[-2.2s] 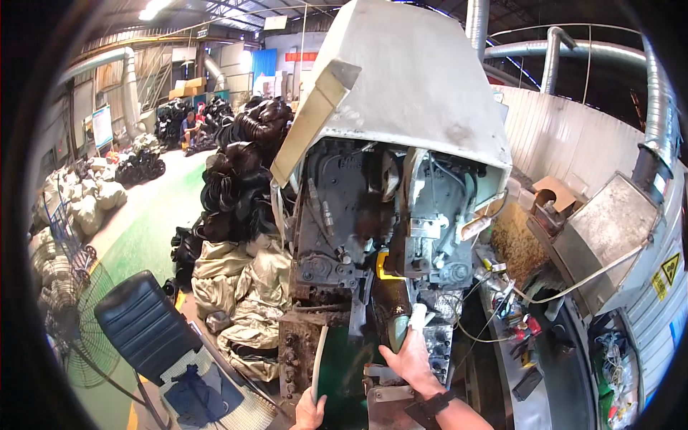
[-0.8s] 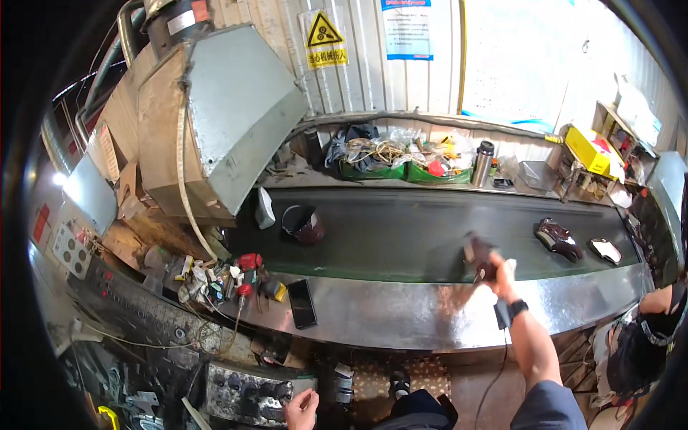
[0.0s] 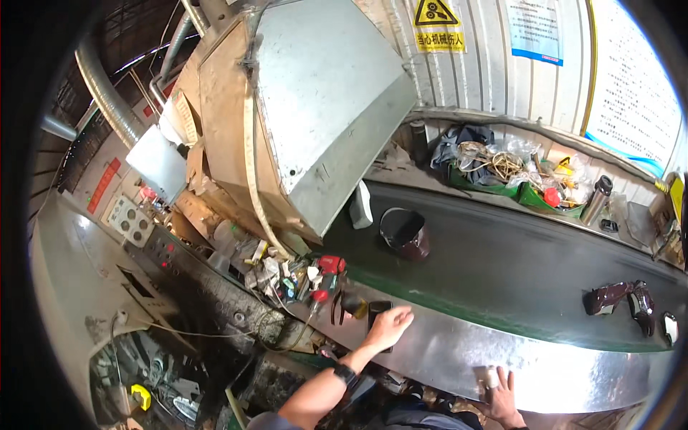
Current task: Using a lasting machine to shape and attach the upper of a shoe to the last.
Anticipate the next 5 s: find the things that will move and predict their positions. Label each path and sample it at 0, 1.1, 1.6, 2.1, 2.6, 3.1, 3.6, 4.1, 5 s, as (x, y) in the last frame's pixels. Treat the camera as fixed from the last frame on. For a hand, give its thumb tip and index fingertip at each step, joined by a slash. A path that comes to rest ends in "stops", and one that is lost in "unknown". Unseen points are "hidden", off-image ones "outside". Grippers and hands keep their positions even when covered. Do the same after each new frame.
glossy brown leather shoe upper: (404, 233) (492, 327) (521, 346) (519, 366) (448, 340) (448, 339) (442, 332) (447, 341) (479, 361)
green shoe last with white insole: (361, 204) (378, 210) (454, 310) (474, 365) (464, 381) (464, 382) (461, 380) (465, 383) (481, 396)
left hand: (415, 316)/(410, 307) (378, 235)/(366, 213) (454, 347)/(469, 338) (483, 363)/(489, 368) (458, 313)/(456, 312) (462, 308)/(458, 307) (461, 306)/(457, 304) (462, 310)/(459, 310) (474, 314)/(469, 313)
right hand: (476, 402)/(487, 375) (514, 341)/(509, 336) (544, 374)/(538, 363) (535, 406)/(531, 400) (458, 417)/(465, 401) (461, 408)/(494, 387) (462, 407)/(494, 387) (463, 407)/(494, 388) (460, 408)/(501, 383)

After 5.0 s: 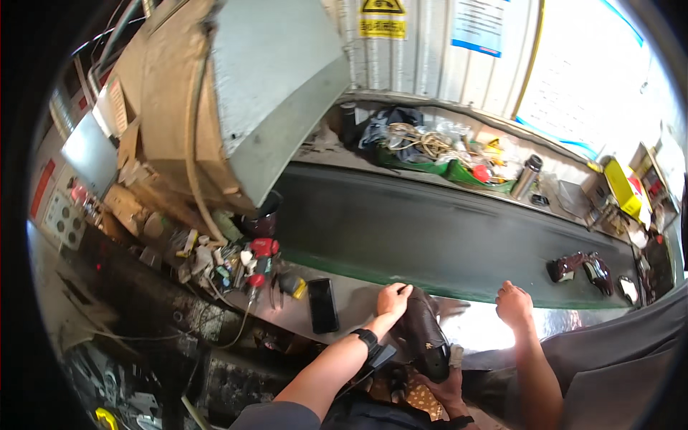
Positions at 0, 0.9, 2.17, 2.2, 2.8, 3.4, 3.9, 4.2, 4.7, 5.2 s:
glossy brown leather shoe upper: (423, 333) (419, 333) (372, 335) (372, 335) (375, 312) (374, 319) (395, 323) (408, 320) (408, 316) (393, 326)
left hand: (410, 285)/(405, 285) (408, 284)/(404, 285) (206, 284)/(204, 282) (206, 283)/(204, 281) (209, 275)/(208, 273) (220, 281)/(218, 283) (207, 278)/(206, 278) (208, 274)/(207, 275) (207, 272)/(207, 271) (209, 278)/(208, 276)
right hand: (419, 377)/(453, 347) (459, 318)/(459, 313) (357, 274)/(344, 270) (358, 274)/(344, 271) (334, 288)/(318, 286) (302, 307)/(295, 299) (228, 312)/(227, 309) (222, 311)/(223, 307) (226, 307)/(225, 302) (247, 298)/(242, 292)

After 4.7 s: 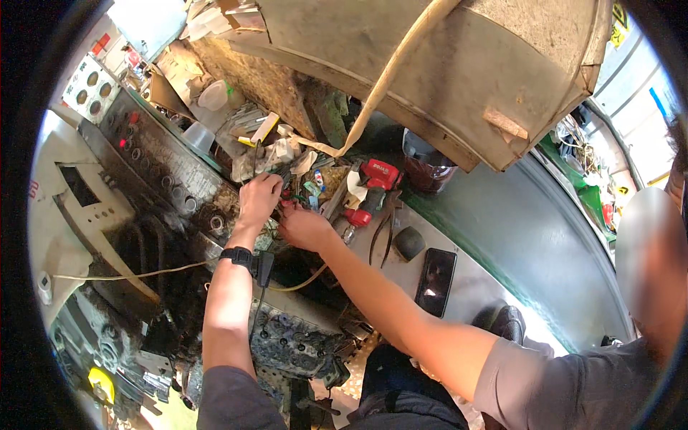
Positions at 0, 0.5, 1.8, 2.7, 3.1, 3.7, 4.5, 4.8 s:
glossy brown leather shoe upper: (501, 325) (496, 340) (509, 350) (494, 343) (494, 342) (491, 360) (503, 354) (531, 357)
green shoe last with white insole: hidden hidden (513, 387) (492, 376) (489, 373) (495, 392) hidden hidden
left hand: (280, 182)/(280, 180) (279, 189)/(278, 186) (286, 181)/(275, 174) (497, 303)/(488, 289) (506, 306)/(494, 297) (507, 313)/(495, 306) (382, 237)/(376, 232) (303, 207)/(287, 197)
right hand: (288, 231)/(288, 223) (327, 233)/(325, 224) (508, 373)/(538, 353) (478, 389)/(514, 374) (478, 389)/(510, 371) (513, 387)/(519, 369) (515, 355)/(511, 345) (514, 360)/(511, 351)

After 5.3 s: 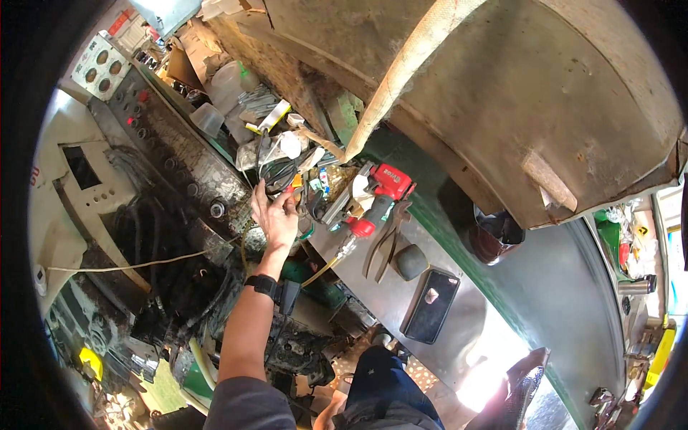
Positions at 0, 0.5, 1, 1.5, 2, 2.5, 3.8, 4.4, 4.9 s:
glossy brown leather shoe upper: (516, 392) (487, 389) (506, 403) (513, 406) (519, 419) outside (513, 409) (507, 409) (367, 426)
thin metal tool: hidden hidden hidden (264, 179) (136, 282) (140, 354) hidden hidden hidden
left hand: (292, 201)/(292, 195) (291, 189)/(284, 182) (300, 194)/(299, 188) (260, 191)/(263, 182) (153, 297)/(144, 292) (133, 377)/(126, 354) (292, 178)/(291, 176) (261, 173)/(259, 169) outside/(323, 408)
right hand: (499, 390)/(496, 380) (498, 413)/(504, 401) (498, 395)/(500, 389) (485, 372)/(486, 368) (217, 294)/(223, 295) (156, 363)/(161, 366) (485, 379)/(484, 373) (490, 392)/(489, 384) (411, 416)/(402, 395)

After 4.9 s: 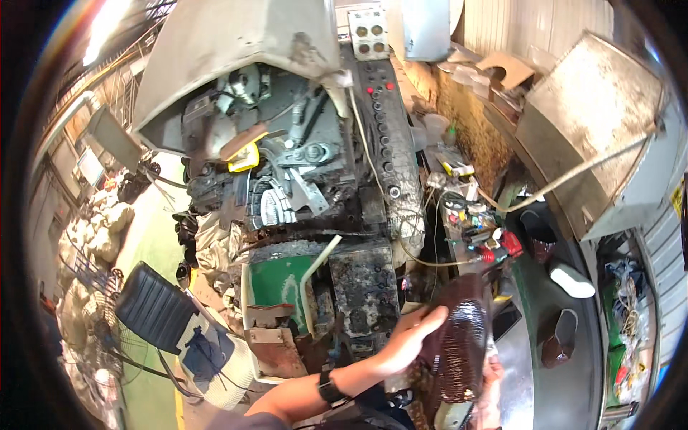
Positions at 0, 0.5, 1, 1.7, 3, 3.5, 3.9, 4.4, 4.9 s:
glossy brown leather shoe upper: (457, 344) (274, 260) (279, 232) (288, 240) (283, 234) (285, 236) (284, 233) (288, 239) (286, 234)
green shoe last with white insole: (451, 415) (286, 322) (280, 281) (286, 289) stops
left hand: (439, 306)/(450, 306) (244, 257)/(264, 254) (256, 241)/(267, 243) (266, 245)/(279, 243) (261, 240)/(277, 240) (268, 246)/(279, 249) (264, 241)/(278, 242) (269, 243)/(280, 245) (261, 240)/(278, 242)
right hand: (482, 355)/(478, 343) (311, 268)/(303, 266) (299, 241)/(297, 241) (304, 241)/(301, 238) (302, 239)/(299, 235) (302, 244)/(301, 240) (302, 241)/(302, 238) (306, 240)/(305, 238) (308, 240)/(300, 245)

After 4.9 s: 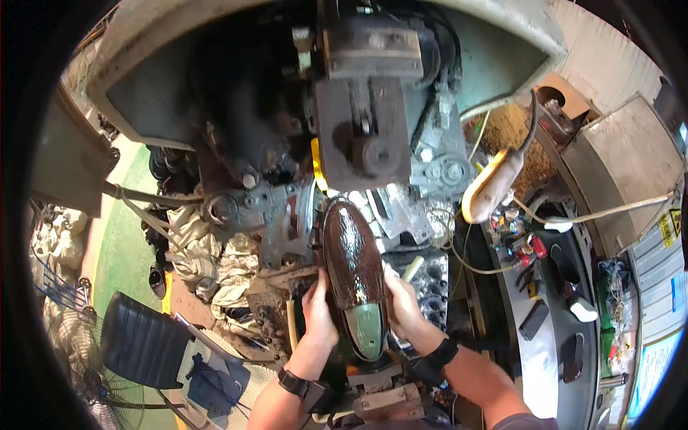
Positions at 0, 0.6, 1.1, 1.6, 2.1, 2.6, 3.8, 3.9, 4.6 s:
glossy brown leather shoe upper: (351, 260) (349, 261) (326, 245) hidden hidden hidden hidden hidden hidden
green shoe last with white insole: (365, 328) (364, 330) (330, 302) hidden hidden hidden hidden hidden hidden
glossy brown leather shoe upper: (573, 357) (573, 357) (573, 357) (573, 357) (619, 369) outside (525, 402) (521, 402) (508, 393)
green shoe last with white insole: (582, 309) (582, 309) (582, 309) (582, 309) (582, 309) (622, 321) (600, 374) (597, 374) (558, 414)
left hand: (319, 273)/(338, 269) (320, 284)/(350, 271) (273, 296)/(287, 287) (482, 339)/(483, 325) (540, 351)/(547, 346) (567, 330)/(575, 313) (561, 381)/(556, 388) (559, 381)/(553, 387) (547, 373)/(545, 357)
right hand: (388, 268)/(369, 271) (387, 278)/(352, 285) (467, 320)/(457, 318) (553, 397)/(550, 401) (574, 400)/(574, 395) outside outside/(526, 429) outside/(522, 429) (505, 419)/(527, 415)

